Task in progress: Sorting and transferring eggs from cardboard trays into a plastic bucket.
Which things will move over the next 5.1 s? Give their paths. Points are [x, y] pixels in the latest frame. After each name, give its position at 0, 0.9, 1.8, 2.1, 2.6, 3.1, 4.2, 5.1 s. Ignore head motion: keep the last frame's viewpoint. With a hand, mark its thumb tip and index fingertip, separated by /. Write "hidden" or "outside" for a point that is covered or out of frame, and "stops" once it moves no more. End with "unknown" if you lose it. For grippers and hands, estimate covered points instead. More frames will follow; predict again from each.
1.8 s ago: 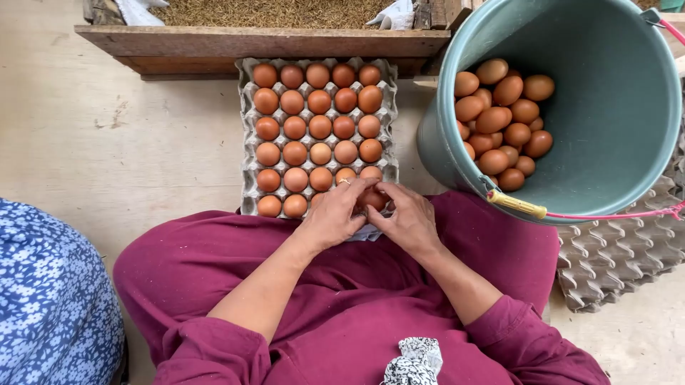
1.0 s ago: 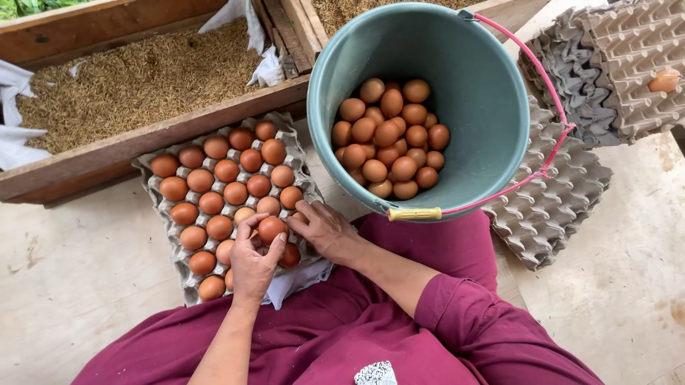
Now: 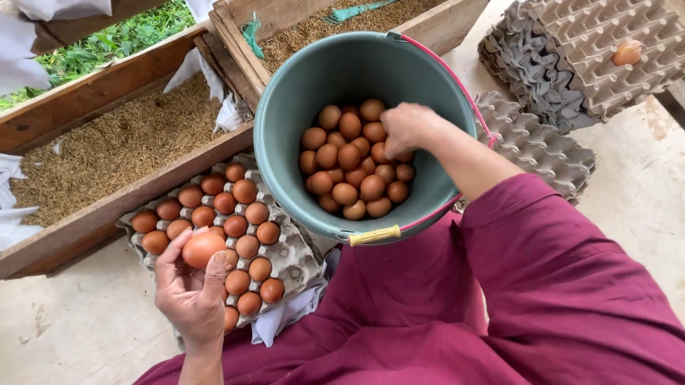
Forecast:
reddish brown egg: [203, 249] [346, 125] hidden hidden hidden hidden hidden hidden
brown egg: [272, 290] hidden hidden hidden hidden hidden [262, 292] [278, 276]
left hand: [221, 254]/[186, 236] [358, 139]/[336, 114] [325, 150]/[319, 137] [321, 147]/[322, 144] [307, 148]/[304, 138] [306, 137]/[304, 130] [235, 309]/[232, 296] [257, 307]/[246, 299]
right hand: [392, 151]/[394, 137] [354, 111]/[345, 111] [387, 125]/[401, 121] [361, 119]/[367, 114] [353, 169]/[340, 146] [337, 175]/[334, 149] [276, 306]/[257, 301] [265, 269]/[259, 275]

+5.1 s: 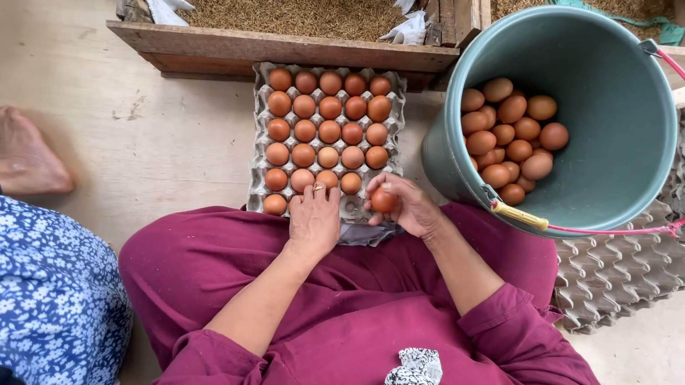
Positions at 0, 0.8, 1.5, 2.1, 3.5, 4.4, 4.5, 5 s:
brown egg: [383, 200] [380, 189] [377, 180] [559, 136] hidden hidden hidden hidden
light brown egg: [350, 183] hidden hidden [380, 181] [548, 121] hidden hidden hidden
left hand: [335, 214]/[334, 202] [330, 193]/[327, 179] [354, 201]/[353, 176] [384, 192]/[383, 165] [407, 225]/[393, 195] [333, 150]/[334, 145] [319, 151]/[320, 143] [288, 199]/[269, 188]
right hand: [383, 186]/[367, 189] [353, 193]/[349, 180] [359, 184]/[359, 179] [541, 160]/[541, 139] [532, 141]/[536, 119] [512, 136]/[513, 131] [435, 174]/[428, 174] [327, 219]/[322, 198]

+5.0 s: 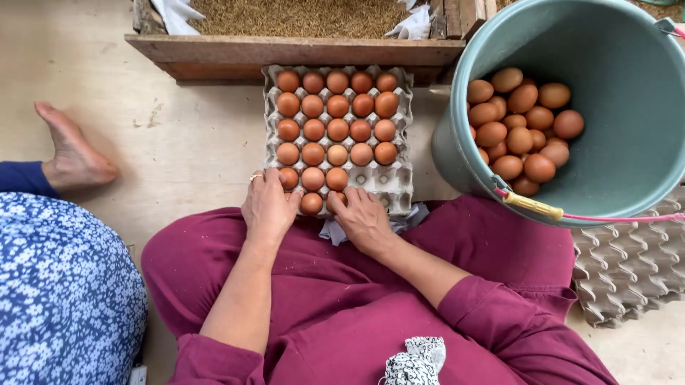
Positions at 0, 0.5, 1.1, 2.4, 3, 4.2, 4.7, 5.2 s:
brown egg: [335, 200] [334, 204] [354, 193] [489, 176] hidden hidden hidden hidden
orange-brown egg: [285, 203] [288, 202] [289, 184] [351, 200] [374, 190] hidden hidden hidden
left hand: [299, 196]/[281, 186] [292, 203]/[272, 188] [296, 197]/[286, 173] [360, 210]/[365, 183] [384, 181]/[386, 171] [321, 152]/[322, 144] [276, 162]/[278, 156] [316, 197]/[305, 178]
right hand: [338, 214]/[333, 193] [335, 216]/[337, 200] [354, 203]/[357, 182] [495, 183]/[490, 166] [495, 130]/[505, 128] [466, 169]/[462, 148] [502, 117]/[501, 98] [338, 192]/[324, 173]

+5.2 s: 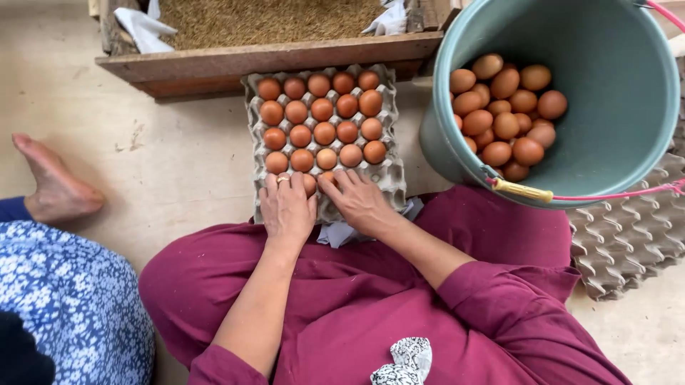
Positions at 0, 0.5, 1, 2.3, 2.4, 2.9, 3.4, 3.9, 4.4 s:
brown egg: [327, 178] [323, 184] [427, 200] hidden hidden hidden hidden hidden hidden
pinkish brown egg: [307, 184] [306, 186] [307, 184] [529, 52] [523, 58] [546, 59] hidden hidden hidden
left hand: [314, 200]/[301, 182] [312, 198]/[298, 178] [322, 190]/[294, 180] [538, 63]/[535, 33] [532, 68]/[532, 39] [546, 78]/[542, 36] [511, 51]/[554, 10] [382, 159]/[404, 143] [295, 199]/[274, 184]
right hand: [336, 193]/[320, 176] [334, 189]/[330, 171] [455, 202]/[454, 165] [506, 102]/[509, 84] [504, 102]/[508, 83] [565, 59]/[550, 45] [541, 90]/[532, 88] [565, 66]/[575, 37] [326, 217]/[316, 204]

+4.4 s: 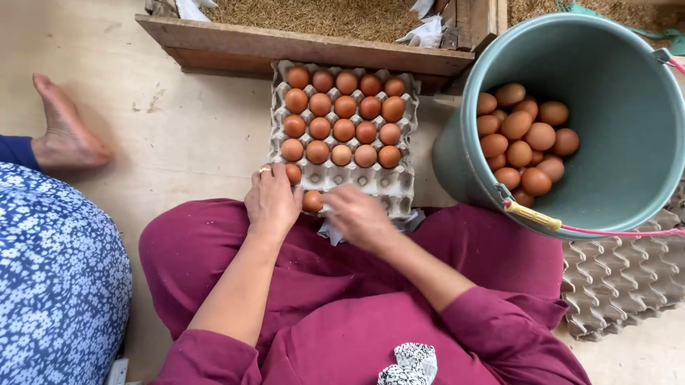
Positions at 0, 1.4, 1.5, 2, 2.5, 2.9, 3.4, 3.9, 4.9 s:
brown egg: [312, 201] [585, 83] [571, 97] [539, 94] hidden hidden hidden hidden hidden
reddish brown egg: [290, 173] [388, 110] [464, 92] [515, 88] hidden hidden hidden hidden hidden
left hand: [300, 190]/[283, 172] [394, 130]/[384, 93] [466, 110]/[472, 68] [507, 96]/[511, 83] [480, 112]/[481, 111] [474, 120]/[476, 109] [504, 120]/[498, 103] [293, 148]/[302, 139] [361, 173]/[361, 146]
right hand: [330, 211]/[322, 197] [578, 94]/[590, 92] [568, 101]/[578, 101] [532, 105]/[541, 86] [508, 114]/[515, 96] [520, 99]/[525, 82] [542, 87]/[550, 71] [602, 132]/[576, 143] [387, 166]/[397, 149]

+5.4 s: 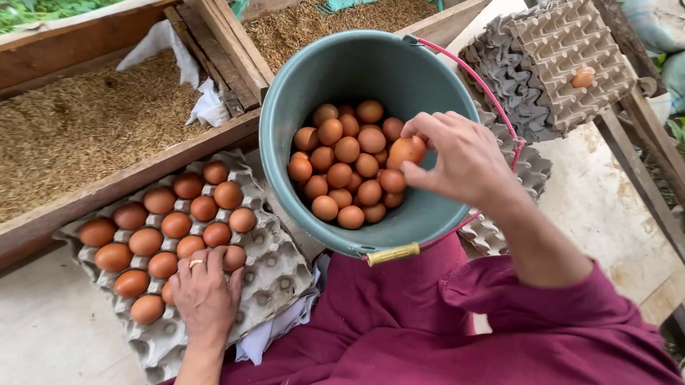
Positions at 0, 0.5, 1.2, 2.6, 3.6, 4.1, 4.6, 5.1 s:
brown egg: [407, 153] [387, 204] hidden hidden hidden hidden hidden hidden
pale pinkish egg: [232, 258] [232, 254] [231, 256] hidden [355, 193] stops
pale tan egg: hidden hidden hidden hidden [204, 272] [210, 301] [221, 356] [348, 92]
brown egg: [171, 292] [171, 292] [171, 292] [171, 292] [183, 285] [181, 287] [168, 285] [333, 123]
left hand: [241, 271]/[222, 250] [238, 262]/[221, 246] [239, 262]/[223, 243] [260, 230]/[252, 203] [192, 305]/[166, 290] [189, 307]/[170, 284] [187, 296]/[157, 281] [350, 138]/[327, 120]
right hand: [405, 170]/[408, 143] [392, 215]/[384, 197] [376, 202]/[372, 190] [355, 209]/[349, 187] [211, 293]/[191, 289] [210, 279]/[204, 277] [268, 378]/[250, 366] [359, 97]/[356, 84]

